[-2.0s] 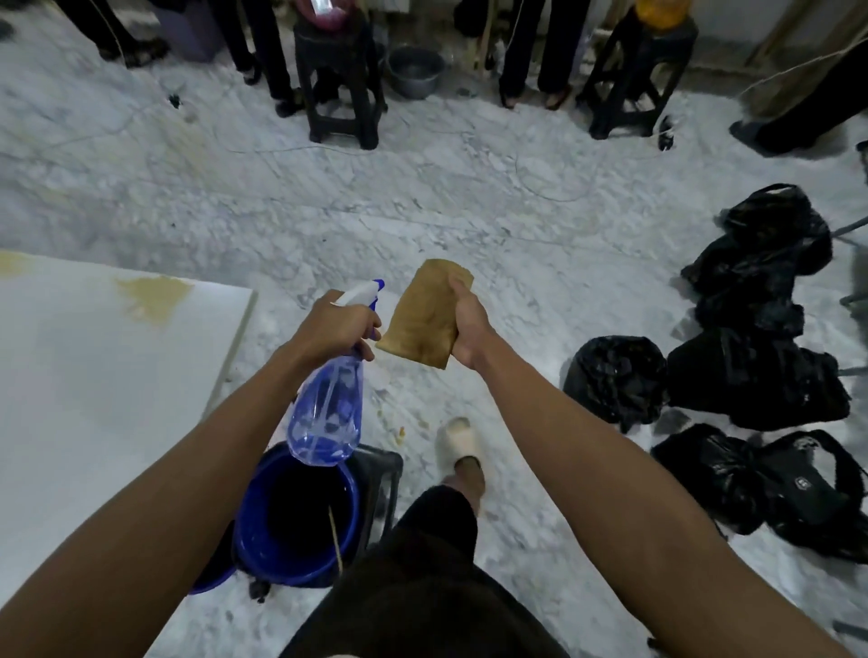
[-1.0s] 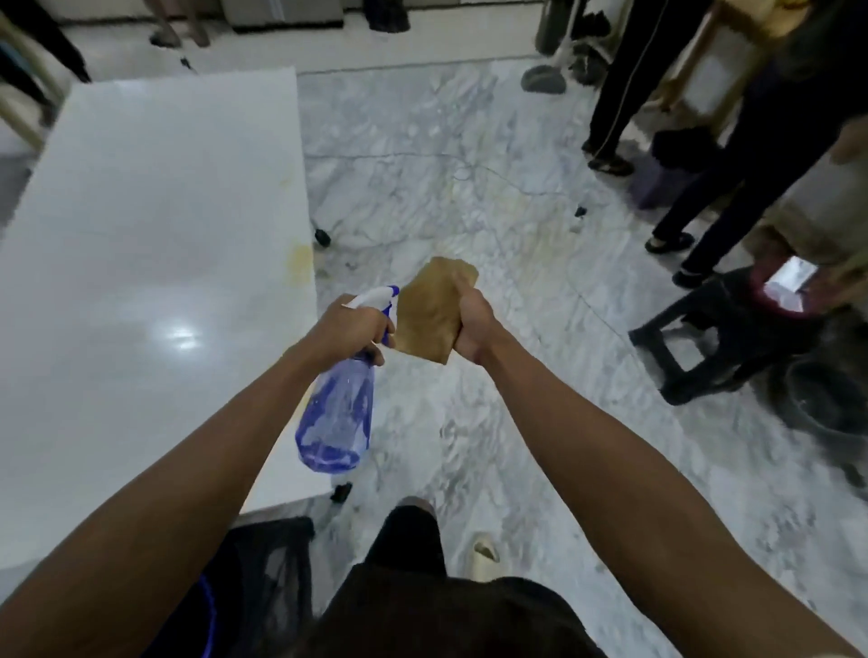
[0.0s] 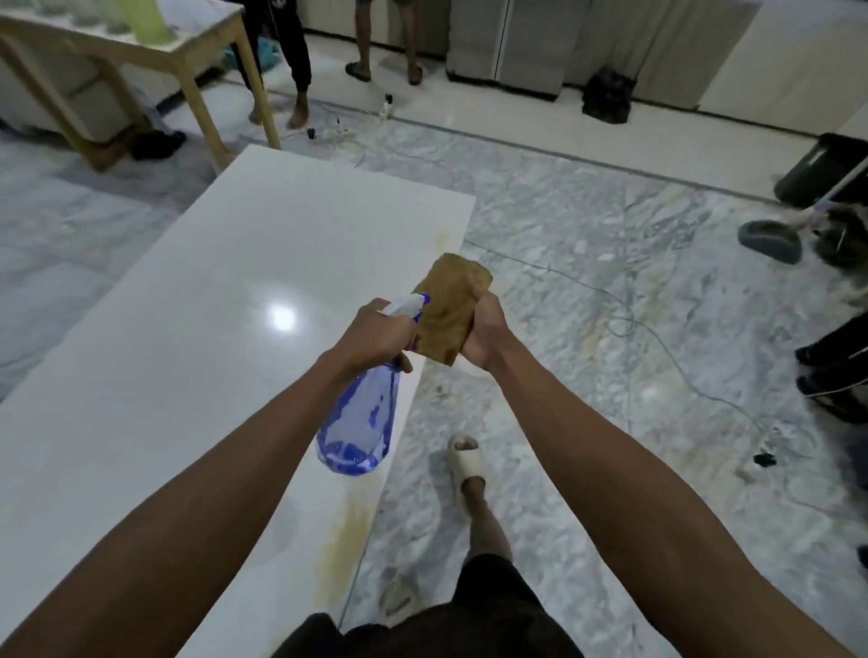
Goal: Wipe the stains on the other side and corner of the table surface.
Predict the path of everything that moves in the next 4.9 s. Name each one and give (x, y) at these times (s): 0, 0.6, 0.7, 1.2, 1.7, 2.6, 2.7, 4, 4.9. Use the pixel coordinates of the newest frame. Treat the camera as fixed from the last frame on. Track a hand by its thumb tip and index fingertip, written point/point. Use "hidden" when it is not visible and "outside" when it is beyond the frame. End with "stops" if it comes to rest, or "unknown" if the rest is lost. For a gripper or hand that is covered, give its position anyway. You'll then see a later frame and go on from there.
blue spray bottle: (366, 397) (413, 243) (411, 231) (395, 226) (382, 248) (286, 433) (276, 450) outside outside
folded tan cloth: (448, 308) (456, 228) (467, 198) (448, 188) (442, 212) (400, 327) (396, 338) outside outside
left hand: (403, 339)/(413, 338) (432, 200)/(429, 214) (429, 184)/(425, 202) (410, 185)/(405, 201) (400, 209)/(395, 223) (316, 373)/(315, 382) (308, 386)/(305, 394) outside outside
right hand: (470, 280)/(437, 293) (464, 200)/(451, 219) (467, 168)/(464, 191) (426, 191)/(429, 179) (420, 219)/(422, 205) (372, 338)/(376, 319) (366, 350)/(371, 330) outside outside

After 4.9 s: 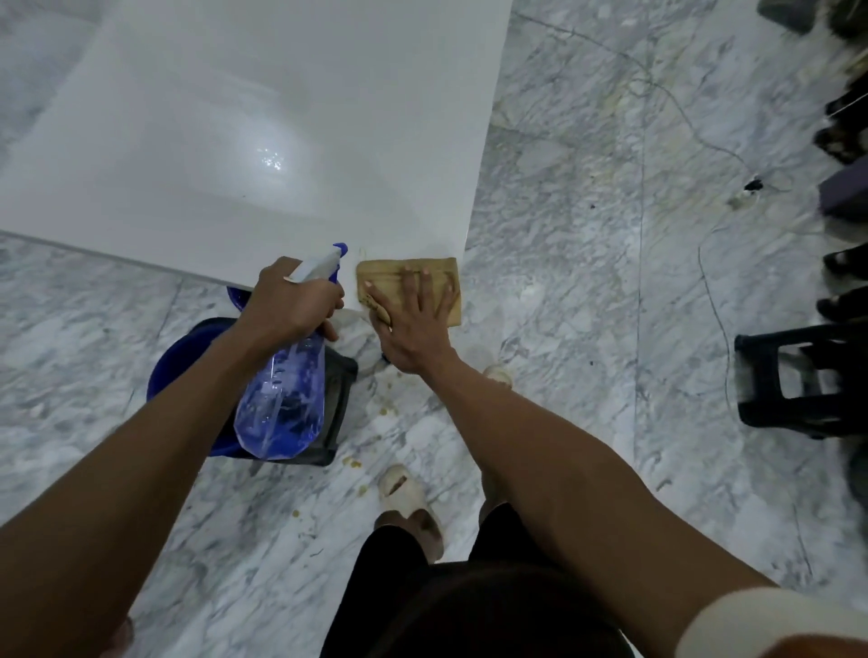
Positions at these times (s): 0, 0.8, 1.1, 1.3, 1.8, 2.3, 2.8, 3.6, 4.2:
blue spray bottle: (292, 368) (348, 280) (474, 132) (551, 21) outside outside outside outside outside
folded tan cloth: (410, 292) (502, 219) (609, 59) outside outside outside outside outside outside
left hand: (328, 298)/(329, 304) (409, 199)/(402, 204) (555, 34)/(530, 64) outside outside outside outside outside outside
right hand: (374, 315)/(374, 291) (543, 167)/(498, 189) (687, 12)/(609, 25) outside outside outside outside outside outside

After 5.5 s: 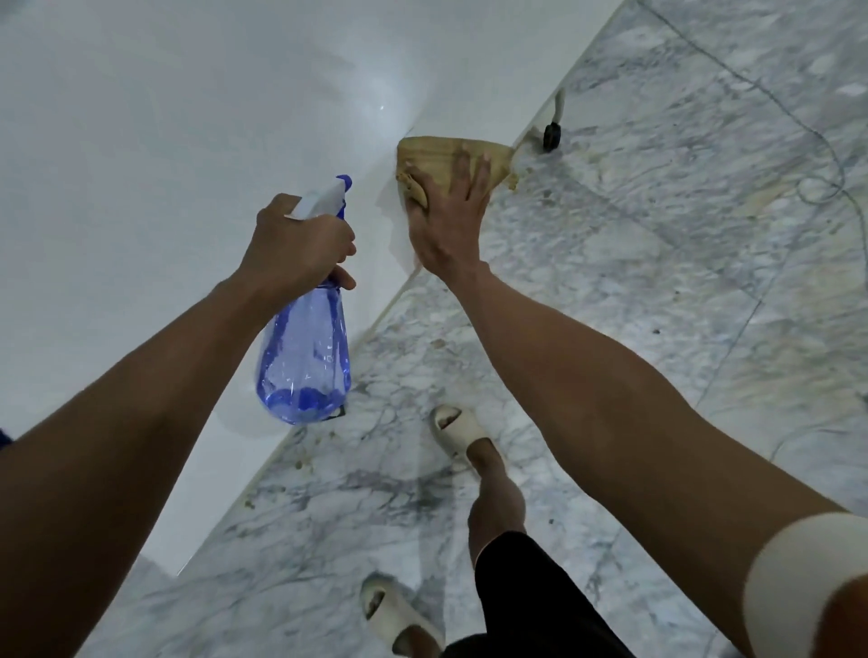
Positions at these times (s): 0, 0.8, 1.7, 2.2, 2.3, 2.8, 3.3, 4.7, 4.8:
blue spray bottle: (309, 322) (79, 637) outside outside outside outside outside outside outside
folded tan cloth: (453, 171) (271, 397) outside outside outside outside outside outside outside
left hand: (334, 241)/(339, 233) (87, 579)/(124, 529) outside outside outside outside outside outside outside
right hand: (412, 193)/(412, 175) (230, 428)/(230, 398) outside/(19, 629) outside outside outside outside outside outside

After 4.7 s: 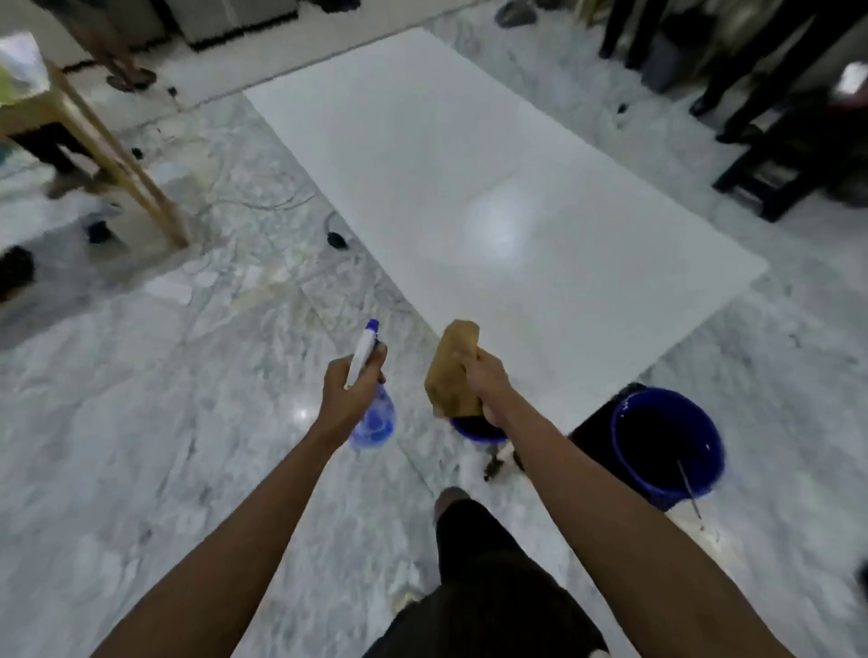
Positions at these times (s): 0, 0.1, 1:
blue spray bottle: (370, 396) (400, 352) (512, 262)
folded tan cloth: (453, 369) (487, 349) (560, 341)
left hand: (382, 351)/(382, 383) (414, 311)/(411, 340) (538, 254)/(516, 266)
right hand: (458, 356)/(459, 351) (491, 338)/(493, 332) (525, 344)/(543, 336)

